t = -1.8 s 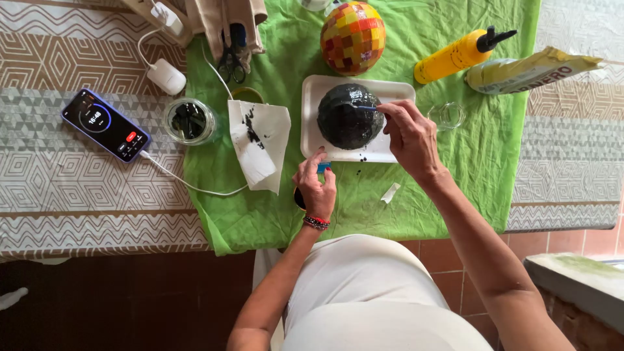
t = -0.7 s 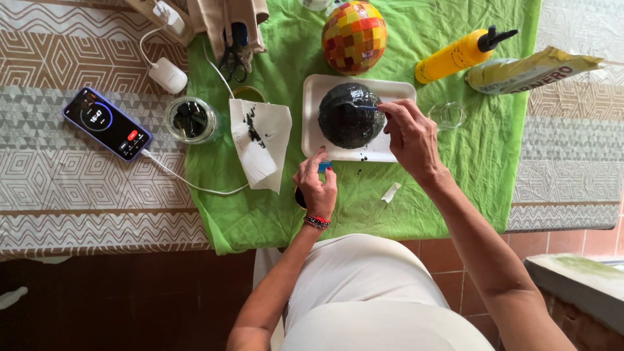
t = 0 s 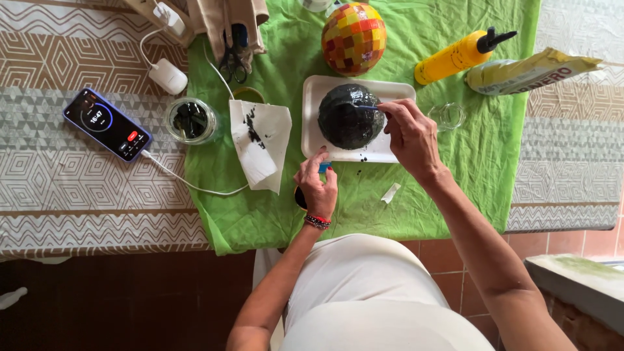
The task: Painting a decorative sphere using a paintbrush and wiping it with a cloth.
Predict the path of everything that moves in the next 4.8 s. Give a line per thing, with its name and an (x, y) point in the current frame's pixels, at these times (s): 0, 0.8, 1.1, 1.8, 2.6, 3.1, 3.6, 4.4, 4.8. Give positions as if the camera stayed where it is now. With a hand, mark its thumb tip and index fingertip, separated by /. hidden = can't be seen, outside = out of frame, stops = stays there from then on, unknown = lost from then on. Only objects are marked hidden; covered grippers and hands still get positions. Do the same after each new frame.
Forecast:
blue-handled spoon: (373, 107) (374, 107) (382, 100) (391, 104) (396, 127) (382, 140) (398, 135) (419, 138) (415, 133)
small orange cup of black paste: (300, 198) (300, 198) (300, 198) (300, 198) (300, 198) (300, 198) (300, 198) (300, 198) (309, 188)
left hand: (330, 169)/(329, 154) (329, 169)/(328, 156) (328, 170)/(328, 155) (327, 170)/(328, 156) (324, 171)/(326, 155) (325, 172)/(328, 157) (323, 174)/(326, 159) (343, 192)/(315, 152) (323, 200)/(301, 170)
right hand: (394, 112)/(376, 107) (395, 112)/(379, 107) (399, 107)/(394, 97) (409, 107)/(407, 100) (417, 135)/(415, 127) (401, 147)/(399, 139) (417, 148)/(414, 140) (441, 156)/(438, 147) (446, 142)/(440, 136)

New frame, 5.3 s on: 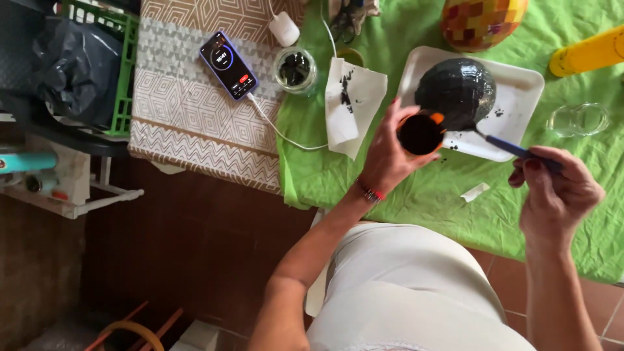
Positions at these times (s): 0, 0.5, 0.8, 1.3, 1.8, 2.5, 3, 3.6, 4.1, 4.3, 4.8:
blue-handled spoon: (504, 145) (490, 152) (493, 173) (511, 175) (515, 194) (568, 189) (556, 179) (544, 162) (560, 133) (570, 127) (589, 126)
small orange cup of black paste: (420, 135) (464, 142) (471, 144) (479, 154) (490, 174) (516, 196) (502, 194) (465, 190) (477, 184) stops
left hand: (437, 155)/(400, 102) (470, 161)/(474, 107) (471, 157)/(477, 104) (477, 167)/(484, 115) (500, 191)/(476, 139) (547, 200)/(493, 186) (528, 193)/(484, 185) (480, 194)/(447, 185) (481, 205)/(424, 194) (458, 194)/(423, 179) (482, 148)/(485, 116)
right hand: (531, 168)/(541, 150) (525, 187)/(497, 172) (517, 199)/(503, 191) (530, 196)/(523, 185) (542, 202)/(526, 193) (609, 184)/(583, 181) (595, 170)/(574, 171) (585, 152)/(567, 153) (613, 125)/(591, 126) (623, 118)/(602, 119) outside/(618, 122)

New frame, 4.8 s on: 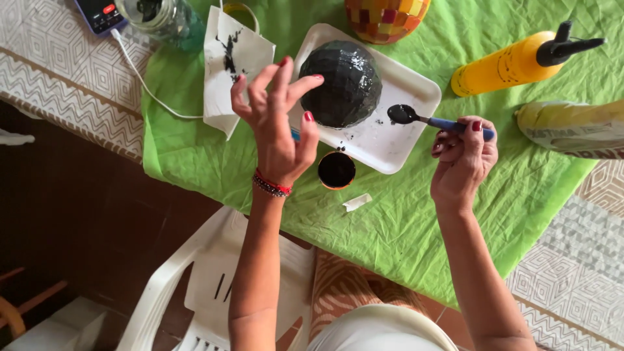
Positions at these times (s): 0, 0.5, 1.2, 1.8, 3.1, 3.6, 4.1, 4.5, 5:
black-coated blue mosaic sphere: (340, 84) (340, 84) (340, 84) (340, 84) (340, 84) (334, 78) (314, 73) (308, 70) (307, 69)
blue-handled spoon: (441, 123) (438, 130) (426, 125) (422, 124) (416, 123) (420, 130) (417, 117) (399, 100) (403, 114)
stained white paper towel: (232, 64) (232, 64) (246, 68) (268, 67) (297, 76) (316, 69) (289, 60) (278, 58) (275, 56)
left hand: (308, 112)/(290, 59) (205, 108)/(192, 93) (242, 99)/(219, 97) (258, 92)/(256, 97) (291, 86)/(308, 67) (321, 75)/(332, 66) (279, 65)/(299, 54) (272, 65)/(288, 52) (273, 62)/(286, 50)
right hand: (478, 124)/(466, 124) (480, 131)/(465, 129) (466, 125)/(451, 125) (460, 123)/(448, 123) (450, 124)/(440, 123) (453, 132)/(444, 129) (447, 119)/(438, 116) (430, 103)/(421, 99) (421, 123)/(418, 115)

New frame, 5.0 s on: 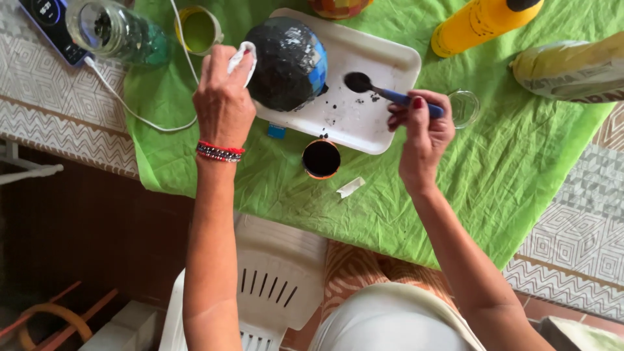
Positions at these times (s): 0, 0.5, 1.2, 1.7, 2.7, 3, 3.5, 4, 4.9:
black-coated blue mosaic sphere: (285, 63) (277, 65) (272, 65) stops
blue-handled spoon: (393, 96) (339, 61) (323, 77) (331, 77) (337, 86) (343, 74) (329, 91) (335, 71) (336, 63)
stained white paper towel: (243, 61) (232, 67) (230, 64) (227, 65) (223, 67) stops
left hand: (242, 68)/(253, 51) (229, 81)/(239, 55) (225, 79)/(236, 53) (225, 81)/(233, 54) (220, 88)/(233, 55) stops
right hand: (414, 103)/(411, 93) (361, 68)/(358, 58) (337, 91)/(331, 78) (345, 95)/(344, 80) (362, 91)/(356, 87) (368, 82)/(360, 77) (340, 110)/(342, 97) (347, 75)/(346, 66) (357, 59)/(356, 58)

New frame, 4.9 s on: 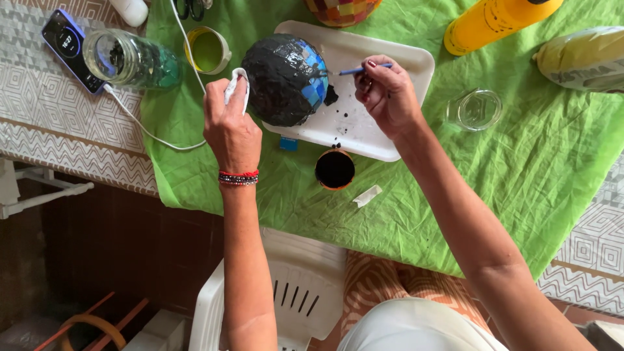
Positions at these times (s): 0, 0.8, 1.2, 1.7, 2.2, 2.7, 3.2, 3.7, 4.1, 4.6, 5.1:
blue-handled spoon: (349, 72) (354, 69) (360, 58) (360, 78) (364, 71) (329, 75) (326, 70) (325, 64) (327, 57) (318, 64) (317, 60)
small orange cup of black paste: (334, 169) (334, 169) (334, 169) (334, 169) (334, 169) (334, 169) (334, 169) (334, 169) (334, 169) (355, 161) (361, 183)
stained white paper towel: (237, 88) (239, 89) (239, 88) (238, 88) (242, 88) (211, 96) (383, 198) (274, 158) (295, 160) (330, 177) (340, 156)
left hand: (240, 106)/(247, 76) (241, 106)/(249, 76) (240, 108)/(248, 76) (237, 109)/(246, 77) (239, 106)/(249, 77) (219, 112)/(218, 81) (368, 180)/(365, 165) (269, 160)/(268, 152) (289, 159)/(284, 153) (334, 168)/(333, 148) (330, 139)/(324, 114)
right hand: (370, 66)/(369, 64) (375, 64)/(372, 64) (383, 57)/(382, 57) (383, 72)/(384, 76) (385, 77)/(388, 77) (345, 82)/(334, 74) (346, 81)/(334, 70) (342, 73)/(328, 62) (344, 66)/(333, 55) (336, 75)/(325, 62) (338, 70)/(323, 58)

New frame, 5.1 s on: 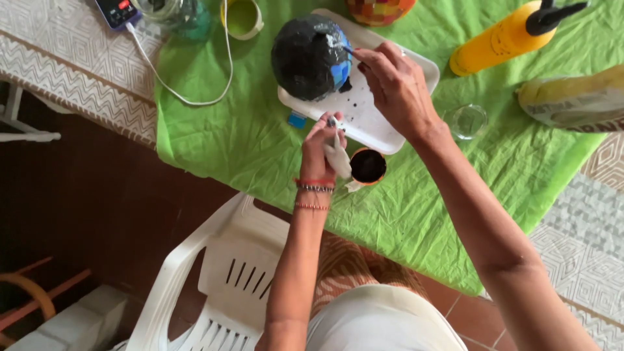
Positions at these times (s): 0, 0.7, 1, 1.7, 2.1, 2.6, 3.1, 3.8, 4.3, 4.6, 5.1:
black-coated blue mosaic sphere: (311, 58) (303, 62) (301, 59) (302, 48) (311, 43) (343, 44) (328, 62) (312, 52) (321, 80) (316, 80) (275, 83)
blue-handled spoon: (348, 51) (343, 48) (348, 46) (354, 43) (364, 38) (407, 193) (364, 193) (355, 171) (354, 180) (352, 178) (385, 169)
stained white paper towel: (336, 151) (349, 125) (342, 130) (337, 121) (321, 114) (312, 119) (290, 123) (260, 107) (268, 120) (265, 118) (252, 141)
left hand: (333, 132)/(329, 111) (340, 114)/(332, 95) (338, 118)/(324, 96) (335, 106)/(324, 81) (317, 103)/(302, 76) (305, 97)/(303, 88) (295, 94)/(314, 52) (270, 92)/(294, 54) (276, 102)/(302, 73) (274, 100)/(302, 77) (259, 126)/(299, 98)
right hand: (363, 64)/(355, 50) (357, 62)/(351, 49) (362, 60)/(356, 46) (364, 60)/(360, 43) (378, 52)/(370, 37) (414, 199)/(413, 198) (369, 215)/(364, 199) (352, 174)/(353, 167) (364, 187)/(362, 182) (366, 192)/(365, 185) (406, 198)/(406, 187)

